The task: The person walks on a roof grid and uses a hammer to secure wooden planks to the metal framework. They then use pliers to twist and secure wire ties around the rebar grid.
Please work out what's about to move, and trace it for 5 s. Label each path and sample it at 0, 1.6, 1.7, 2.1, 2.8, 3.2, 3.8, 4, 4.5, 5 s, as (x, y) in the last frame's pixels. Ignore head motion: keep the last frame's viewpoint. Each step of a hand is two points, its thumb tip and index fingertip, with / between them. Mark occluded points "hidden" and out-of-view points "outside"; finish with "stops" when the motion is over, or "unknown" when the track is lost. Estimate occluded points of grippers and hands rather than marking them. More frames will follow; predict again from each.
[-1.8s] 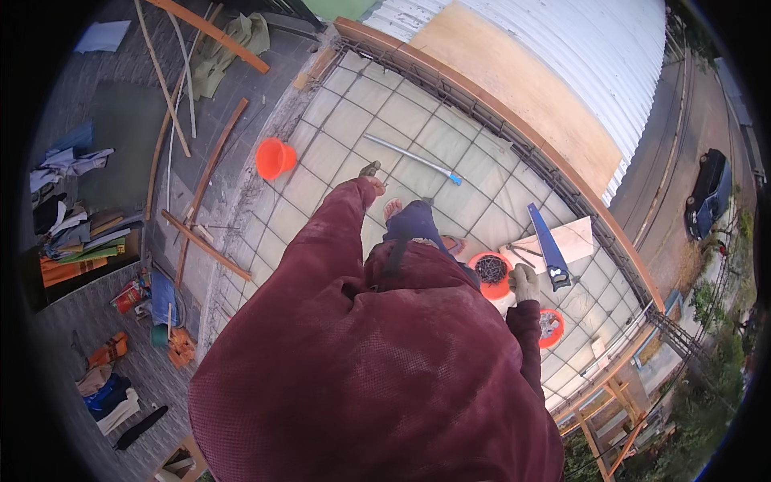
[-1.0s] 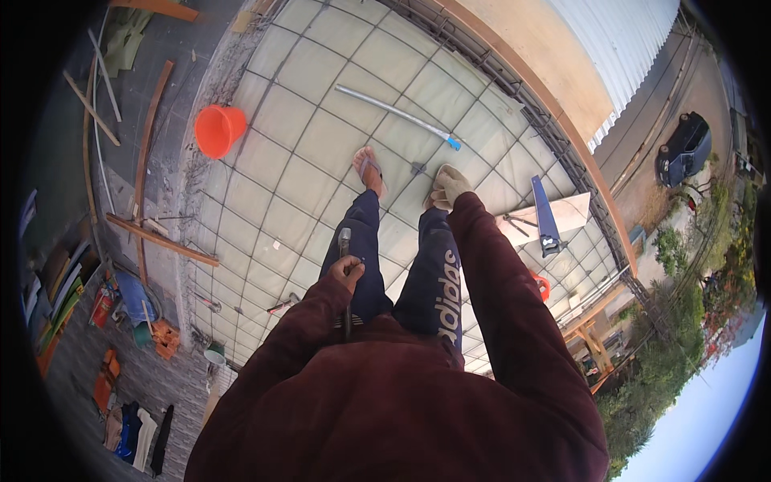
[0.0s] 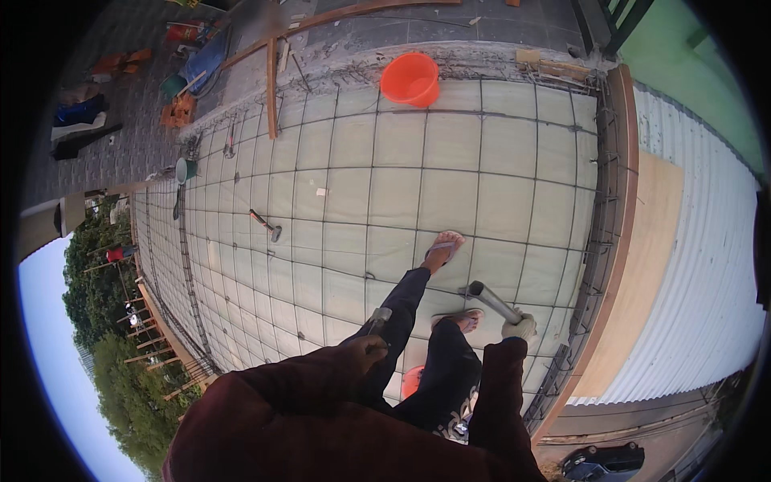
dark-handled claw hammer: (375, 328) (288, 284) (313, 345) (281, 339) (259, 330) (293, 302) (432, 320) (403, 333) (442, 290) (395, 374)
metal pipe with bright blue end: (504, 310) (363, 141) (340, 148) (291, 62) (294, 27) (289, 39) hidden hidden hidden hidden
left hand: (386, 350)/(385, 348) (298, 280)/(303, 282) (310, 311)/(314, 314) (284, 321)/(288, 325) (268, 311)/(272, 315) (297, 286)/(306, 288) (423, 297)/(433, 294) (397, 314)/(408, 309) (424, 277)/(429, 266) (381, 365)/(383, 358)
right hand: (512, 313)/(516, 315) (420, 191)/(437, 187) (399, 182)/(415, 175) (329, 71)/(337, 63) (348, 2)/outside (336, 132)/(346, 133) (120, 302)/(128, 310) (96, 392)/(103, 418) (127, 433)/(136, 447) (254, 351)/(259, 345)

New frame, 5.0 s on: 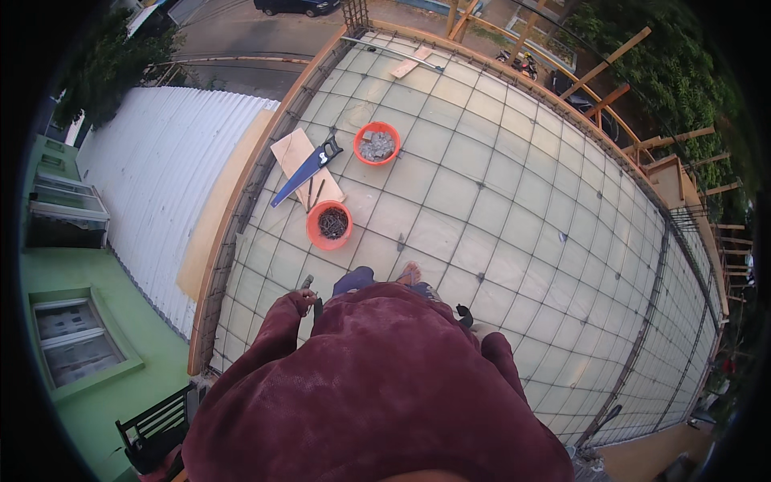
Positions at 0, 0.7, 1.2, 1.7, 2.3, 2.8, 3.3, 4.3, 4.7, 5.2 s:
dark-handled claw hammer: (306, 286) (332, 226) (400, 114) (423, 80) (436, 91) (452, 86) (447, 72) (452, 67) (461, 75) (510, 99)
long metal pipe with dark blue tip: (392, 53) (392, 53) (392, 53) (392, 53) (392, 53) (392, 53) (396, 51) (378, 75) (380, 61) (368, 35)
short pale wooden board: (411, 61) (411, 61) (411, 61) (411, 61) (411, 61) (411, 61) (411, 61) (412, 68) (422, 56) (405, 20)
left hand: (314, 298)/(314, 301) (348, 231)/(346, 234) (410, 100)/(411, 102) (422, 72)/(424, 75) (413, 81)/(417, 84) (439, 86)/(444, 89) (451, 68)/(455, 73) (454, 65)/(456, 66) (460, 67)/(463, 68) (496, 106)/(497, 105)
right hand: (466, 330)/(466, 328) (483, 231)/(479, 233) (507, 151)/(502, 155) (527, 95)/(527, 99) (454, 44)/(458, 46) (431, 55)/(430, 57) (407, 63)/(408, 59) (413, 73)/(410, 72) (423, 56)/(420, 55) (403, 22)/(406, 18)

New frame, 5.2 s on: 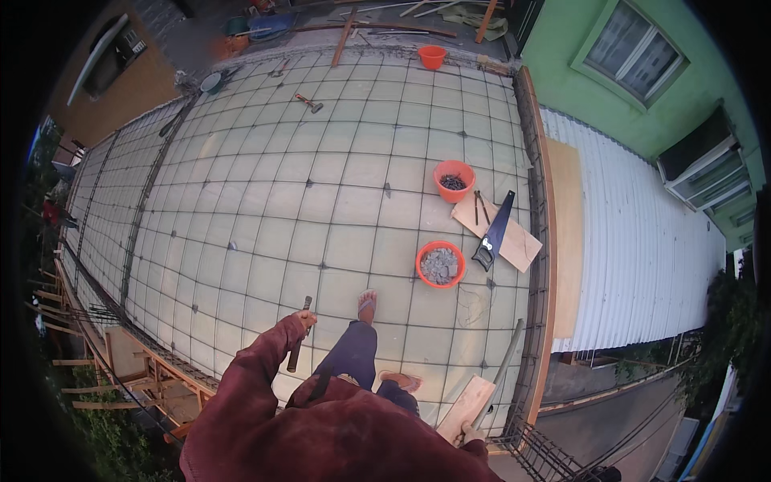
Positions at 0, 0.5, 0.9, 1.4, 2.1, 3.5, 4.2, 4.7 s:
dark-handled claw hammer: (300, 334) (273, 321) (288, 270) (284, 209) (330, 137) (368, 30) (380, 44) (382, 45)
long metal pipe with dark blue tip: (502, 371) (475, 289) (453, 217) (452, 142) (435, 67) (406, 27) (402, 15) (402, 15)
short pale wooden board: (465, 411) (455, 319) (437, 247) (443, 166) (435, 94) (413, 29) stops
left hand: (317, 318)/(315, 322) (279, 314)/(279, 314) (297, 276)/(296, 281) (298, 210)/(298, 215) (346, 136)/(344, 140) (372, 30)/(373, 31) (378, 46)/(378, 46) (380, 48)/(380, 48)
right hand: (466, 420)/(465, 428) (450, 344)/(452, 353) (438, 269)/(443, 278) (452, 174)/(459, 182) (448, 90)/(455, 94) (420, 23)/(420, 22) (377, 44)/(381, 46) (378, 41)/(379, 46)

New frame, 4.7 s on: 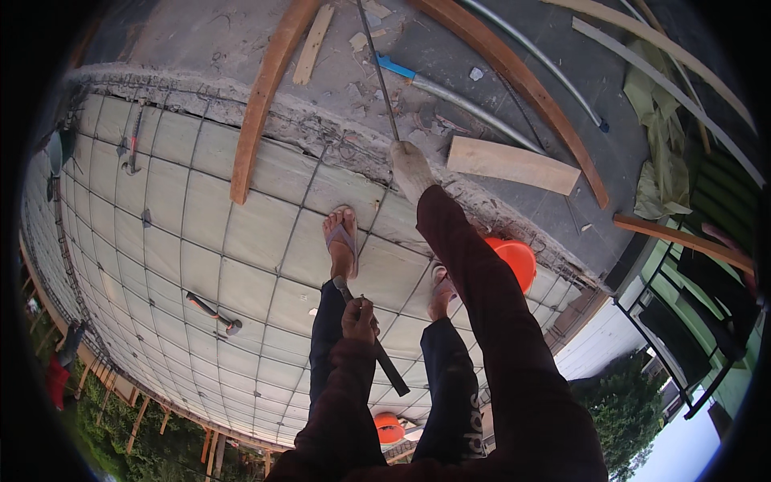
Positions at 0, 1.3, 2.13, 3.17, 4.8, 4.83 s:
dark-handled claw hammer: (371, 339) (359, 329) (319, 375) (448, 427) hidden hidden
thin steel rod: (379, 72) (454, 20) hidden hidden hidden hidden
reddish-brown wooden beam: (265, 87) (345, 62) (707, 194) hidden hidden hidden
left hand: (366, 301)/(368, 305) (361, 291)/(362, 296) (343, 373)/(349, 370) (445, 422)/(450, 420) unknown
right hand: (391, 142)/(389, 154) (387, 81)/(386, 55) (545, 355)/(545, 341) (333, 465)/(335, 454) outside outside

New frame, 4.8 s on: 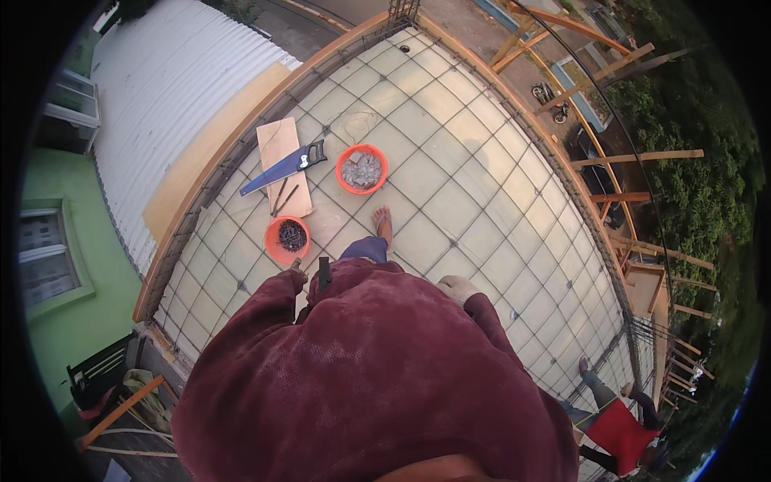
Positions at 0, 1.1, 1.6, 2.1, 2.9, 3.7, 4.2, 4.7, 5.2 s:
dark-handled claw hammer: hidden (377, 205) (379, 147) (344, 62) (354, 26) (347, 15) outside outside (321, 27)
small metal nails: hidden hidden hidden hidden hidden hidden (339, 23) (355, 18) (290, 67)
right hand: (437, 286)/(439, 289) (495, 93)/(511, 96) (460, 56)/(460, 59) (418, 28)/(415, 32) (407, 13)/(407, 21) (350, 5)/(352, 7) outside outside (325, 27)/(330, 28)

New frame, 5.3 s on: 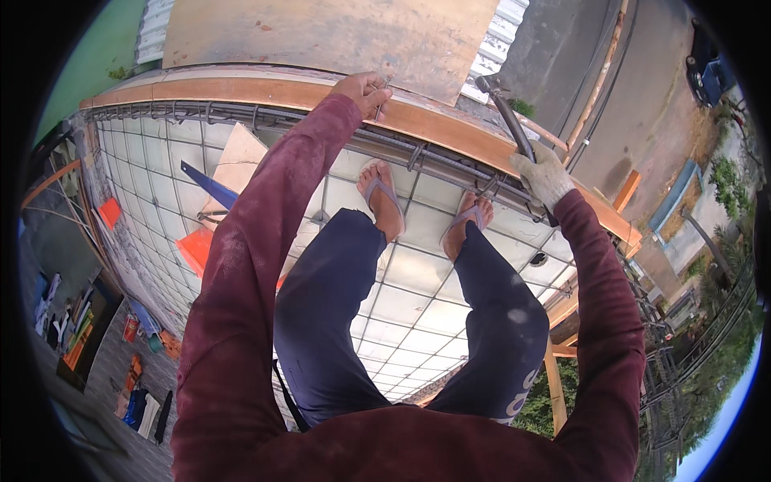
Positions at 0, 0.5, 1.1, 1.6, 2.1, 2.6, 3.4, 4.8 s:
dark-handled claw hammer: (516, 133) (480, 82) (461, 99) (450, 101) (437, 100) (436, 105) (442, 98) (435, 105)
small metal nails: (383, 94) (404, 82) (395, 95) (393, 99) (386, 100) (389, 99) (393, 99) hidden
left hand: (389, 92)/(385, 95) (406, 88)/(399, 91) (396, 103)/(386, 100) (382, 106)/(381, 101) (364, 104)/(378, 105) stops
right hand: (512, 158)/(519, 159) (488, 103)/(492, 106) (471, 105)/(466, 112) (460, 103)/(450, 102) (449, 103)/(440, 105) (450, 106)/(441, 108) (450, 103)/(441, 105) (452, 109)/(442, 107)

